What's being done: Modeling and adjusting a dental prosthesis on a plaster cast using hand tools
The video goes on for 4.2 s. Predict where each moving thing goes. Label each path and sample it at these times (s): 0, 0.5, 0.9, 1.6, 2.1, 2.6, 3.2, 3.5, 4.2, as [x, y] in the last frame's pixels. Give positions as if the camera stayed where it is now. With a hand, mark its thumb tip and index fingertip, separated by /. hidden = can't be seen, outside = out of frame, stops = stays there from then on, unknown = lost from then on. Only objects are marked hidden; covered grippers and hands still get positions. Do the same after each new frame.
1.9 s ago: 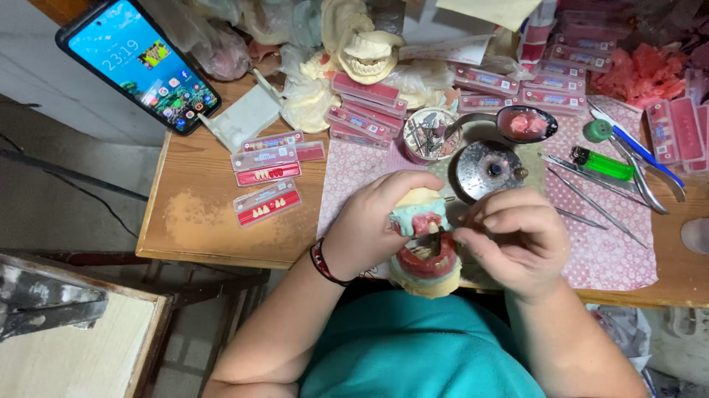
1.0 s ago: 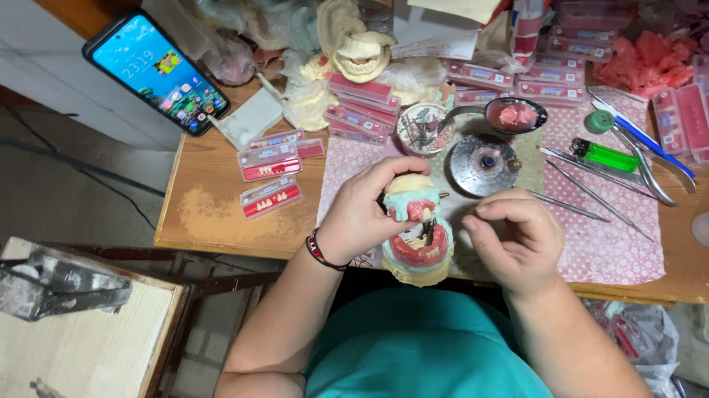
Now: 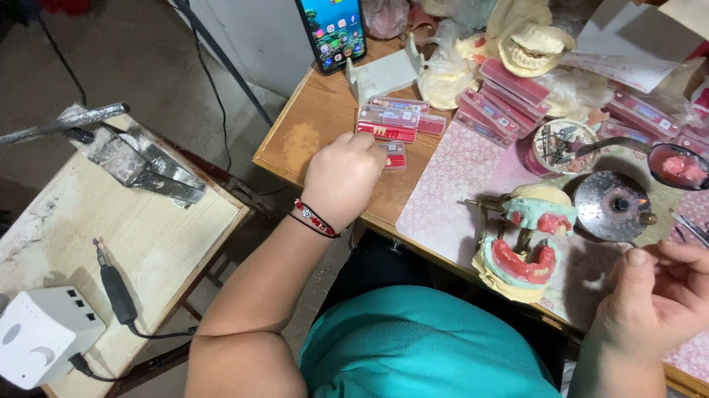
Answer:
small white artificial tooth: hidden hidden hidden [658, 216] [622, 225] [598, 231] [575, 244] [571, 238] [564, 230]
left hand: [367, 163]/[371, 165] [378, 164]/[377, 164] [444, 178]/[456, 173] [654, 223]/[653, 223] [560, 211]/[594, 143] [528, 234]/[569, 183] [542, 227]/[569, 189] stops
right hand: [642, 250]/[665, 254] [637, 252]/[661, 254] [625, 272]/[639, 266] [664, 227]/[662, 224] [668, 238]/[686, 243] [610, 247]/[620, 230] [570, 243]/[591, 245] [568, 240]/[580, 243] [563, 234]/[574, 237]

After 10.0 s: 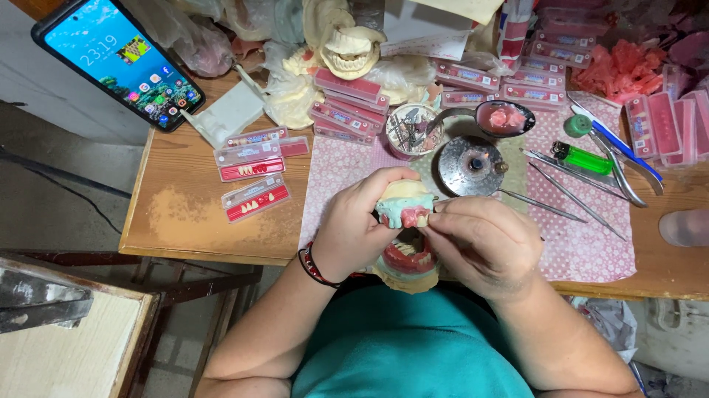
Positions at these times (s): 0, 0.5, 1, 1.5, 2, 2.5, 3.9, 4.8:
left hand: [411, 216]/[417, 175] [412, 217]/[418, 176] [416, 218]/[420, 177] [416, 217]/[417, 176] [411, 216]/[418, 176] [412, 215]/[416, 175] [413, 221]/[416, 170] [429, 232]/[432, 227]
right hand: [425, 224]/[431, 220] [424, 224]/[433, 212] [425, 221]/[435, 198] [426, 229]/[436, 202] [420, 226]/[428, 199] [425, 227]/[426, 208] [432, 228]/[443, 208] [428, 224]/[438, 215]

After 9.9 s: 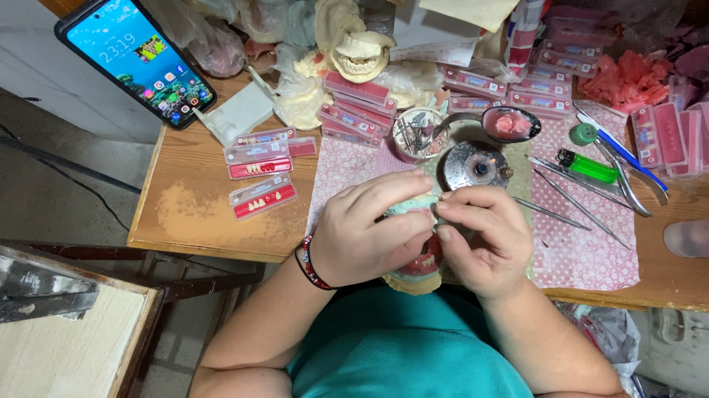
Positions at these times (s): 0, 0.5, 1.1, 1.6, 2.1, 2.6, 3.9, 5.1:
left hand: [427, 217]/[435, 224] [438, 228]/[432, 234] [431, 224]/[428, 232] [426, 225]/[418, 230] [423, 226]/[414, 231] [425, 224]/[416, 231] [437, 225]/[432, 232] [437, 228]/[435, 232]
right hand: [441, 225]/[438, 207] [437, 224]/[433, 208] [444, 232]/[438, 200] [458, 239]/[438, 206] [453, 242]/[432, 210] [462, 250]/[433, 214] [469, 250]/[436, 209] [468, 240]/[456, 206]

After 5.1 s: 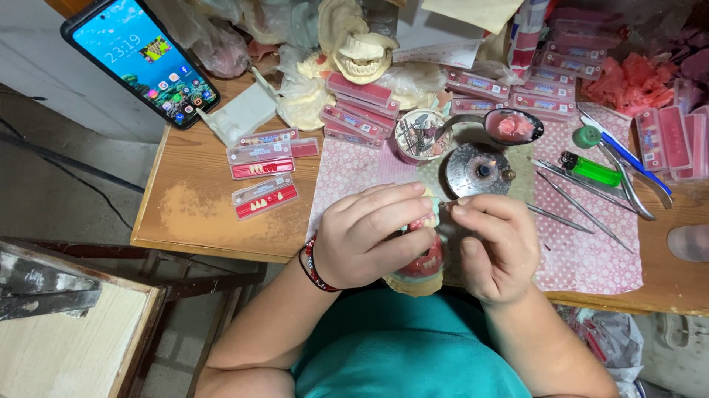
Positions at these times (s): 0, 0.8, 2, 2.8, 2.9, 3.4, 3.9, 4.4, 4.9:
plaster dental cast with pink wax denture on articulator: [419, 243] [422, 244] [418, 239] [417, 247] [416, 248] [424, 258] stops
left hand: [437, 232]/[434, 236] [440, 234]/[439, 235] [427, 232]/[426, 209] [408, 229]/[430, 186] [408, 236]/[433, 193] [419, 254]/[447, 213] [416, 254]/[444, 215] stops
right hand: [468, 244]/[457, 210] [465, 245]/[450, 213] [448, 228]/[454, 204] [417, 299]/[454, 216] [415, 295]/[453, 214] [420, 304]/[454, 228] [417, 303]/[451, 236] [414, 295]/[443, 238] [412, 298]/[456, 237]

